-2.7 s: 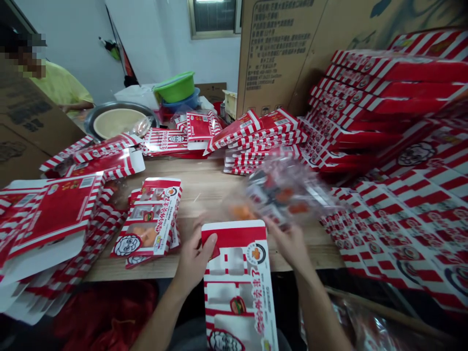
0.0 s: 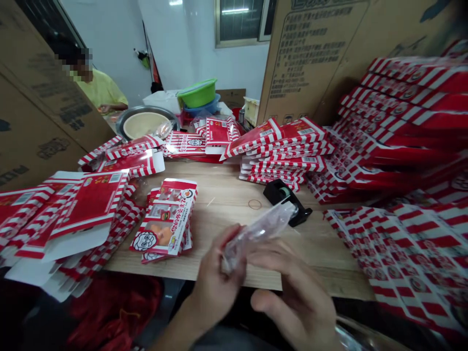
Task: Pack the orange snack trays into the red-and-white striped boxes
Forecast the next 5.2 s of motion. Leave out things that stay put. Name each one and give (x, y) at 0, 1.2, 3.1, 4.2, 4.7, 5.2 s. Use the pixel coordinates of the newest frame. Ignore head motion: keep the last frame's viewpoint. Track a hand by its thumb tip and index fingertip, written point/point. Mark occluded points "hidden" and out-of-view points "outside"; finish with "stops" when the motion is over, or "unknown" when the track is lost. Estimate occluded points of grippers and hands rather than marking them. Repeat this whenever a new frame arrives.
red-and-white striped window box: (252, 244) (243, 239) hidden hidden (249, 233) (251, 233)
clear tray of orange snacks: (262, 229) (242, 247) hidden hidden hidden hidden
left hand: (246, 260)/(237, 227) (223, 232)/(229, 239) unknown
right hand: (262, 277)/(264, 257) (273, 253)/(271, 246) unknown

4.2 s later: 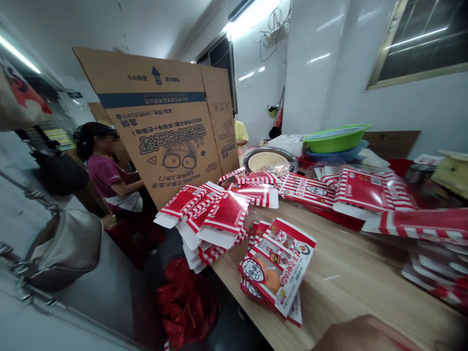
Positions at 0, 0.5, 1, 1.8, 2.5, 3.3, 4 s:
red-and-white striped window box: hidden outside outside outside outside (446, 307) outside
red-and-white striped window box: (278, 263) (278, 263) (278, 263) (278, 263) (280, 255) (329, 298) outside

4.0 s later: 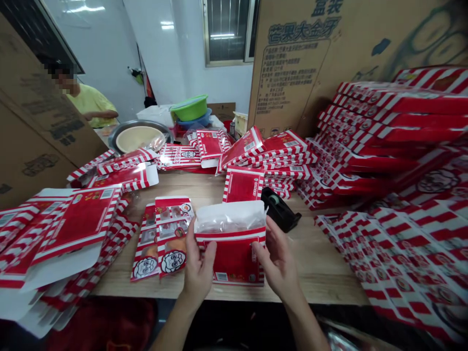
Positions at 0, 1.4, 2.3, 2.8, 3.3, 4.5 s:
red-and-white striped window box: (231, 246) (240, 253) (245, 252) (253, 254) (250, 245) (149, 203)
red striped box with barcode: (240, 149) (240, 149) (240, 149) (240, 149) (240, 149) (226, 149)
left hand: (212, 241)/(196, 221) (218, 255)/(228, 260) (220, 255)/(230, 253) (235, 260)/(239, 256) (241, 260)/(247, 256) (153, 228)/(136, 209)
right hand: (256, 242)/(263, 218) (265, 257)/(262, 257) (289, 209)/(292, 214) (295, 216)/(292, 219) (298, 253)/(308, 223) (244, 172)/(247, 171)

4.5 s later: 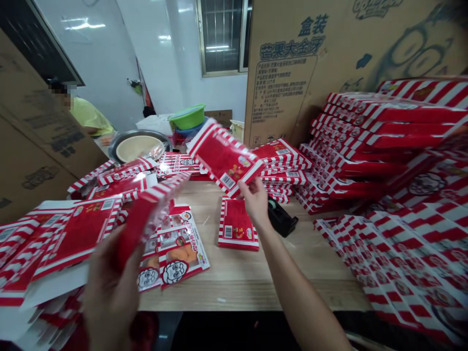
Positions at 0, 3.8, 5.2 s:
red-and-white striped window box: (150, 214) (223, 215) (223, 215)
red striped box with barcode: (224, 157) (255, 163) (255, 163)
red-and-white striped window box: hidden (223, 310) (234, 327)
clear tray of orange snacks: hidden (298, 264) (322, 207)
clear tray of orange snacks: hidden (304, 298) (313, 315)
left hand: (155, 240)/(138, 221) (199, 268)/(194, 255) (196, 263)/(195, 259)
right hand: (243, 181)/(245, 179) (339, 295)/(337, 289) (334, 227)/(323, 226)

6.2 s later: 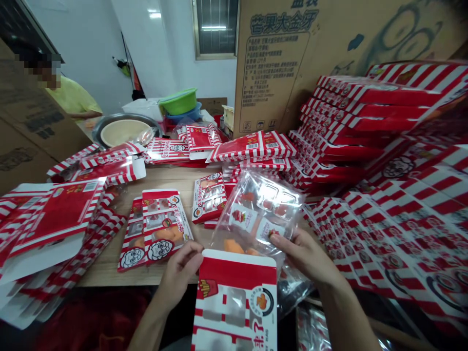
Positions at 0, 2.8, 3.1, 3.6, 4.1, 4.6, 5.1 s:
red-and-white striped window box: (235, 304) (204, 237) (206, 230) (203, 228) (204, 231) (208, 232) (213, 231)
clear tray of orange snacks: (256, 219) (208, 247) (212, 241) hidden hidden hidden hidden
left hand: (204, 253)/(202, 262) (179, 238)/(183, 235) (182, 233)/(190, 221) (186, 238)/(190, 245) (183, 246)/(191, 242) (194, 242)/(191, 244) (198, 242)/(191, 245)
right hand: (269, 236)/(257, 227) (237, 249)/(229, 250) (243, 239)/(246, 218) (225, 240)/(226, 230) (231, 254)/(223, 243) (255, 228)/(244, 218) (275, 198)/(275, 202)

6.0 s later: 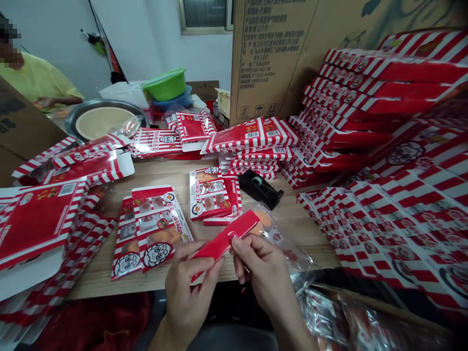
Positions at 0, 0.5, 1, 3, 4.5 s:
red-and-white striped window box: (225, 243) (216, 254) (156, 164) (196, 190) (196, 190)
clear tray of orange snacks: (284, 246) (284, 246) (270, 252) (278, 240) (278, 240)
red-and-white striped window box: (160, 226) (160, 226) (160, 226) (217, 266) (217, 273)
left hand: (214, 257)/(213, 260) (207, 268)/(226, 251) (144, 191)/(132, 169) unknown
right hand: (235, 239)/(239, 266) (222, 247)/(235, 272) (277, 234)/(274, 234) (244, 230)/(263, 201) (249, 265)/(233, 267)

